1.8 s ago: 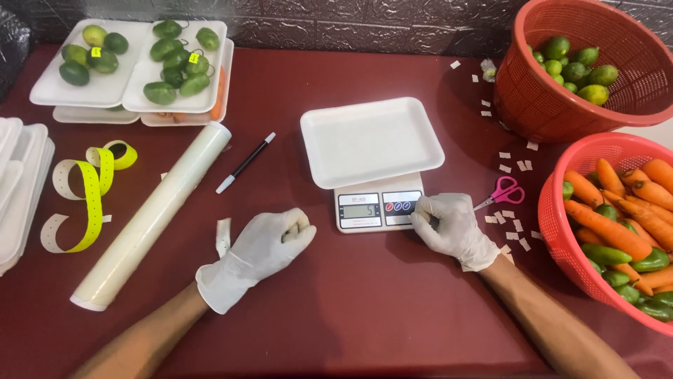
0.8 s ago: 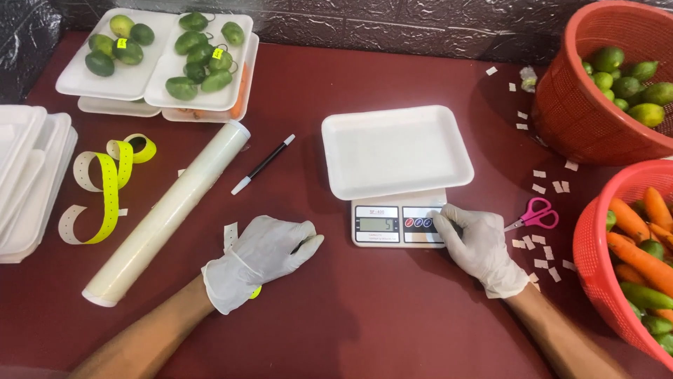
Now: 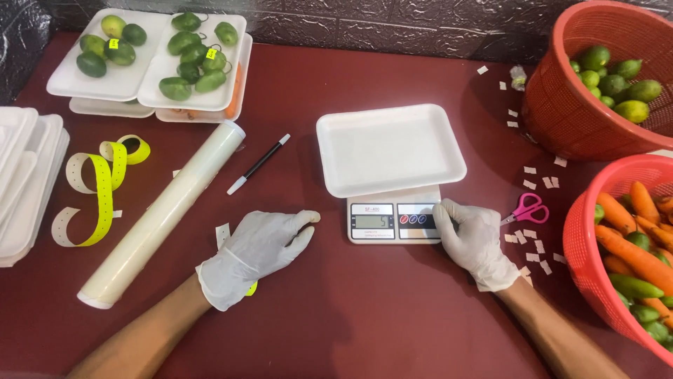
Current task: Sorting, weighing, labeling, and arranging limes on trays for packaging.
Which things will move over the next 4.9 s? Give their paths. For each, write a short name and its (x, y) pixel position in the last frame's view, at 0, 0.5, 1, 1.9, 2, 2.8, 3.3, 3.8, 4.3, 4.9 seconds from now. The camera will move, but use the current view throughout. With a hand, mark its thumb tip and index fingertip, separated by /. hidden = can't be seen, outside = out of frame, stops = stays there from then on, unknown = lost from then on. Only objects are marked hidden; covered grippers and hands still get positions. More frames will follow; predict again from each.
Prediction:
small green lime: hidden hidden hidden hidden hidden (603, 57) (442, 94) (368, 133) (384, 145) (384, 145)
right hand: (433, 207)/(451, 234) (426, 211)/(443, 229) (448, 196)/(467, 212) (627, 110)/(600, 104) (607, 128)/(600, 136) (588, 65)/(587, 52) (438, 111)/(430, 85) (368, 151)/(364, 122) (378, 121)/(376, 103) (450, 114)/(441, 102)

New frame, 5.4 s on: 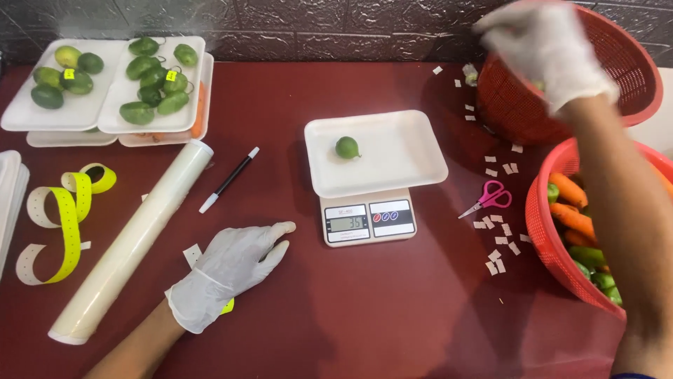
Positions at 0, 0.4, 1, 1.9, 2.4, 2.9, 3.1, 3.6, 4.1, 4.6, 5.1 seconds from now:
light green lime: hidden hidden hidden (405, 105) (372, 138) stops
dull green lime: (582, 78) (582, 78) (582, 78) (582, 78) (582, 78) (582, 78) (582, 78) (582, 78) (582, 78) (575, 83) (573, 37)
right hand: (487, 35)/(477, 26) (530, 98)/(526, 87) (533, 78)/(541, 79) (404, 124)/(405, 90) (372, 157)/(364, 126) (370, 159)/(363, 124) (402, 107)/(402, 82) (585, 42)/(593, 27) (580, 90)/(586, 57) (569, 91)/(574, 70) (562, 46)/(572, 32)

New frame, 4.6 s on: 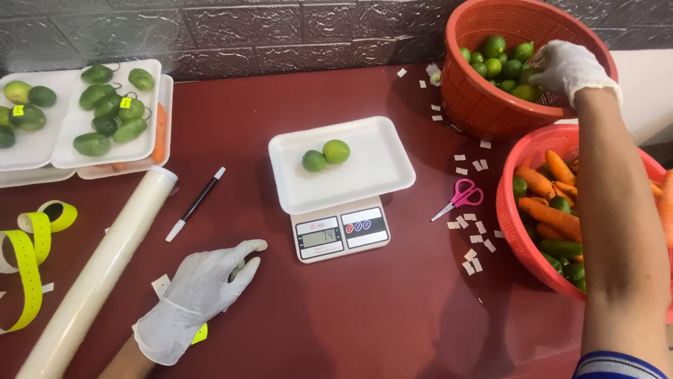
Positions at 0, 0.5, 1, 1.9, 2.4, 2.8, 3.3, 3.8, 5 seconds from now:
dull green lime: (532, 76) (521, 33) (363, 142) (357, 145) stops
small dark green lime: hidden hidden hidden hidden hidden (520, 52) (526, 54) (527, 37) (330, 175)
right hand: (529, 82)/(533, 61) (515, 41)/(522, 26) (373, 145)/(361, 118) (365, 137)/(350, 110) (502, 35)/(505, 20) (514, 64)/(521, 24) (519, 67)/(530, 33) (523, 55)/(525, 39) (336, 193)/(335, 168)

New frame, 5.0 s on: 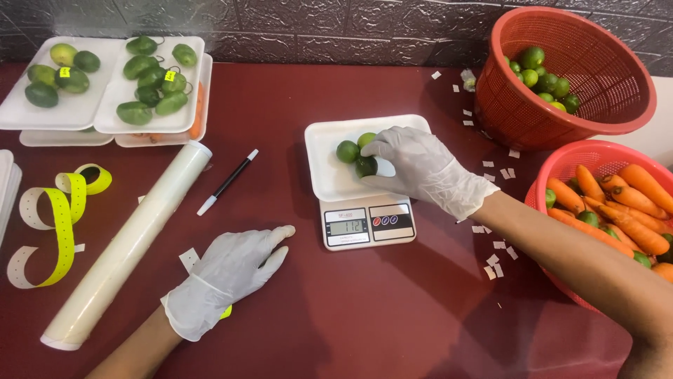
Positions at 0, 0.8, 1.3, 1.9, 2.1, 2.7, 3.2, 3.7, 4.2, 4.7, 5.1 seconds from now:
white foam tray: (372, 157) (372, 157) (372, 157) (372, 157) (372, 157) (372, 157) (372, 157) (372, 157) (376, 154) (375, 161) (369, 180)
small green lime: (347, 152) (347, 152) (347, 152) (347, 152) (347, 152) (347, 152) (347, 152) (347, 152) (347, 152) (347, 156) (336, 173)
light green lime: (367, 140) (367, 140) (367, 140) (367, 140) (367, 140) (367, 140) (367, 140) (367, 140) (367, 140) (371, 150) (362, 164)
dull green lime: (395, 138) (395, 138) (395, 138) (395, 138) (395, 138) (395, 138) (395, 138) (395, 138) (395, 138) (396, 146) (389, 159)
small dark green lime: (366, 165) (366, 165) (366, 165) (366, 165) (366, 165) (366, 165) (366, 165) (366, 165) (366, 165) (364, 171) (355, 189)
large yellow-green lime: (556, 106) (556, 106) (563, 109) (513, 120) (494, 124) (427, 139) (396, 157) (406, 161) (406, 161) (409, 171) (391, 186)
left hand: (281, 249)/(287, 233) (278, 249)/(285, 230) (277, 247)/(285, 230) (278, 247)/(285, 230) (279, 246)/(286, 229) (283, 246)/(289, 233) (282, 246)/(289, 232) (282, 247)/(289, 233) (282, 240)/(291, 220) (283, 240)/(290, 217) (284, 229)/(285, 197)
right hand: (370, 183)/(372, 158) (516, 15)/(517, 8) (535, 107)/(531, 105) (550, 94)/(546, 87) (560, 50)/(566, 52) (422, 162)/(426, 123) (388, 176)/(390, 142) (435, 114)/(441, 101) (428, 138)/(436, 120) (422, 159)/(439, 130) (429, 181)/(431, 144)

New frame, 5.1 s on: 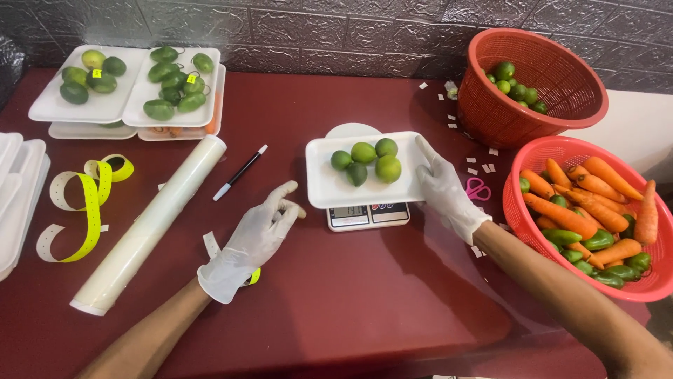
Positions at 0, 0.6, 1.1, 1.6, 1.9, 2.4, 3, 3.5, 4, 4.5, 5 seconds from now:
white foam tray: (368, 169) (333, 199) (325, 203) (334, 214) (337, 212) (333, 204) (328, 200) (326, 200) (328, 201) (326, 198) (325, 204)
small green lime: (341, 160) (285, 184) (284, 190) (292, 197) (290, 194) (285, 189) (278, 185) stops
light green lime: (363, 153) (306, 177) (309, 183) (319, 182) (325, 181) (311, 193) (295, 213) stops
dull green lime: (386, 148) (327, 187) (332, 202) (346, 206) (354, 209) (360, 195) (329, 212) (318, 221) (318, 222) (319, 220) (321, 227)
small dark green lime: (356, 174) (277, 202) (281, 211) (288, 220) (284, 216) (281, 211) (274, 208) stops
large yellow-green lime: (388, 168) (305, 201) (300, 204) (309, 210) (378, 116) (545, 97) (534, 104) stops
round dark green lime: (504, 71) (504, 71) (504, 71) (504, 71) (504, 71) (504, 71) (504, 71) (504, 71) (508, 71) (410, 80) (320, 191)
left hand: (294, 211)/(294, 185) (283, 196)/(277, 170) (276, 196)/(287, 176) (279, 203)/(291, 187) (280, 200)/(293, 184) (276, 191)/(287, 178) (270, 188)/(279, 174) (268, 188)/(276, 174) (269, 189)/(277, 175) (269, 189)/(278, 173) (266, 194)/(276, 178)
right hand: (420, 171)/(420, 141) (392, 198)/(385, 160) (359, 219)/(360, 170) (316, 232)/(308, 193) (367, 140)/(368, 111) (544, 112)/(545, 94) (506, 100)/(508, 88) (501, 82)/(496, 53) (504, 82)/(509, 62) (411, 94)/(407, 62) (329, 192)/(308, 164)

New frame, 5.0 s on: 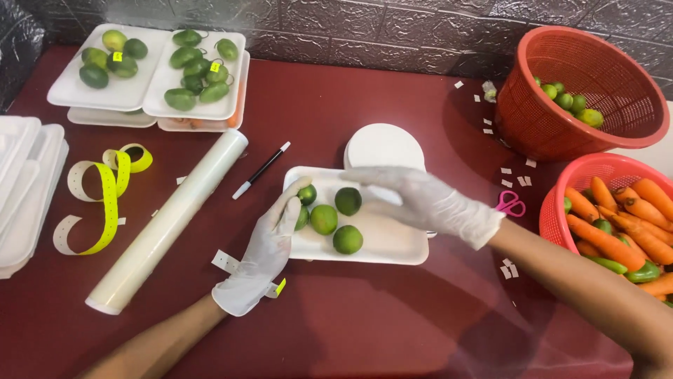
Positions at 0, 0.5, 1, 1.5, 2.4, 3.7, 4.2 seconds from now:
white foam tray: (354, 215) (343, 197) (334, 183) (343, 196) (355, 215) stops
white digital kitchen scale: (385, 158) (391, 150) (406, 176) (439, 125) (462, 106) stops
small green lime: (306, 194) (289, 178) (278, 167) (290, 179) (310, 192) (337, 216) (343, 213)
light green lime: (324, 219) (308, 202) (298, 190) (307, 201) (332, 219) (364, 224) (363, 230)
dull green lime: (348, 240) (330, 221) (323, 206) (330, 218) (353, 239) (382, 227) (381, 217)
small dark green lime: (301, 217) (283, 202) (273, 193) (283, 202) (306, 218) (337, 239) (339, 236)
round dark green lime: (348, 200) (329, 183) (304, 163) (310, 162) (335, 184) (355, 201) (361, 200)
left hand: (292, 200)/(303, 182) (276, 184)/(286, 164) (263, 174)/(272, 151) (277, 181)/(287, 160) (301, 204)/(308, 178) (341, 252)/(340, 206) (340, 250)/(338, 213)
right hand: (361, 205)/(341, 174) (401, 244)/(403, 200) (402, 234)/(406, 195) (447, 175)/(454, 146) (386, 235)/(395, 178) (351, 256)/(345, 188) (359, 176)/(365, 196)

